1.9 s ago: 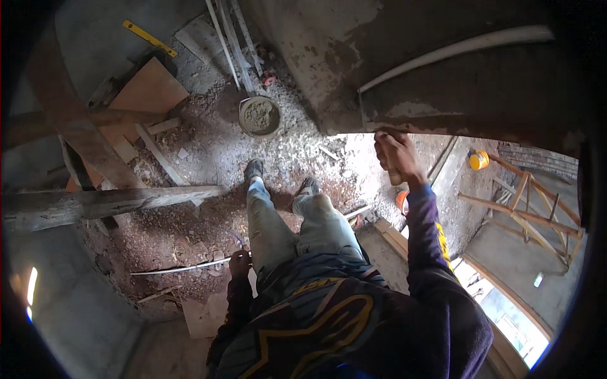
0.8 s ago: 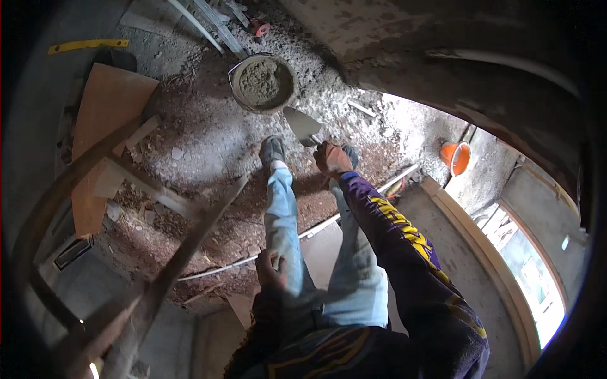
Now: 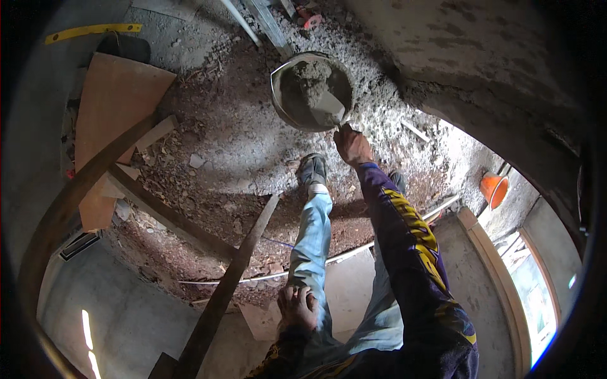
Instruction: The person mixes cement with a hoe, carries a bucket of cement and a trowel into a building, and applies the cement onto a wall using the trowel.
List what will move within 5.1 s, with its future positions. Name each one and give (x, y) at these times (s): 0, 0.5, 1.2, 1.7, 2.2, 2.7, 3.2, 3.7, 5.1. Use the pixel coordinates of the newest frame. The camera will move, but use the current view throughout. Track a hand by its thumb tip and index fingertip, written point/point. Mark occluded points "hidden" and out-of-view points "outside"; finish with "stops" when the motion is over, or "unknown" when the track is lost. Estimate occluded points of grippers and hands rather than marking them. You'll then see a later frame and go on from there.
metal trowel with wooden handle: (330, 108) (343, 143) hidden (502, 129) (544, 178) (424, 351) (552, 276) (548, 185) (379, 140)
left hand: (313, 297)/(308, 288) (315, 294)/(308, 288) (328, 303)/(324, 300) (323, 308)/(320, 304) (299, 302)/(297, 298) (299, 308)/(294, 302) (320, 311)/(314, 306) (308, 322)/(304, 316) (351, 317)/(331, 302)
right hand: (335, 133)/(342, 130) (360, 195)/(370, 187) unknown

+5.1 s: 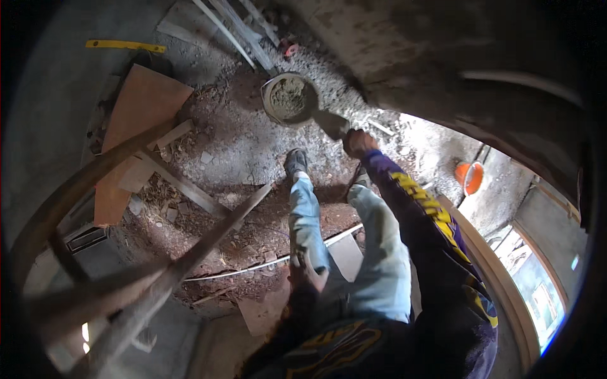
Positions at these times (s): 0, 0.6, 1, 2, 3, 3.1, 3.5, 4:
metal trowel with wooden handle: (333, 125) (304, 112) (305, 104) (574, 130) (465, 101) (484, 109) (370, 213) hidden
left hand: (324, 268)/(305, 249) (306, 271)/(287, 254) (306, 260)/(292, 248) (314, 268)/(314, 267) (275, 247)/(273, 243) (270, 236)/(268, 230) (276, 241)/(273, 236) (285, 260)/(284, 257)
right hand: (344, 137)/(350, 138) (311, 128)/(317, 129) (316, 129)/(325, 124) (562, 220)/(552, 209) (468, 158)/(468, 152) (479, 174)/(482, 164) (403, 275)/(410, 258) unknown

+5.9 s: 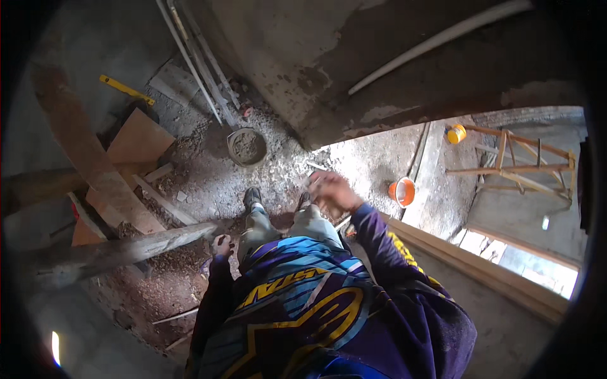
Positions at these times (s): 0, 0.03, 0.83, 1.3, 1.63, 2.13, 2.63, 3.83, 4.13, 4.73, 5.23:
metal trowel with wooden handle: (298, 171) (305, 153) (343, 124) (363, 119) (331, 129) (356, 119) (329, 133) (256, 149) (260, 148) stops
left hand: (227, 234)/(226, 234) (228, 235)/(226, 234) (232, 236)/(230, 235) (227, 235)/(226, 234) (226, 250)/(224, 248) (226, 229)/(224, 229) (233, 242)/(231, 241) (270, 265)/(255, 254) (269, 262)/(254, 251) (268, 259)/(251, 252) (266, 257)/(251, 244)
right hand: (313, 187)/(311, 185) (320, 173)/(318, 170) (344, 159)/(349, 153) (354, 160)/(362, 155) (327, 156)/(334, 151) (353, 156)/(360, 152) (335, 176)/(338, 163) (266, 164)/(267, 163) (269, 153)/(271, 153) (268, 167)/(270, 168) (267, 165)/(272, 166)

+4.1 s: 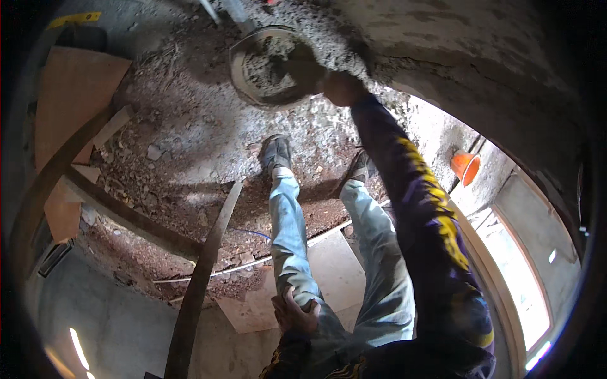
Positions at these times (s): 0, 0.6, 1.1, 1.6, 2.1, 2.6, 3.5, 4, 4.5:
metal trowel with wooden handle: (303, 73) (298, 87) (316, 96) (522, 291) hidden hidden hidden hidden hidden
left hand: (315, 304)/(292, 289) (315, 302)/(288, 290) (312, 297)/(288, 281) (313, 275)/(301, 269) (317, 305)/(311, 300) (294, 294)/(293, 288) (239, 253)/(237, 248) (264, 289)/(259, 278) (294, 272)/(288, 264)
right hand: (322, 87)/(325, 86) (315, 112)/(319, 113) (332, 131)/(340, 128) (497, 319)/(507, 300) unknown

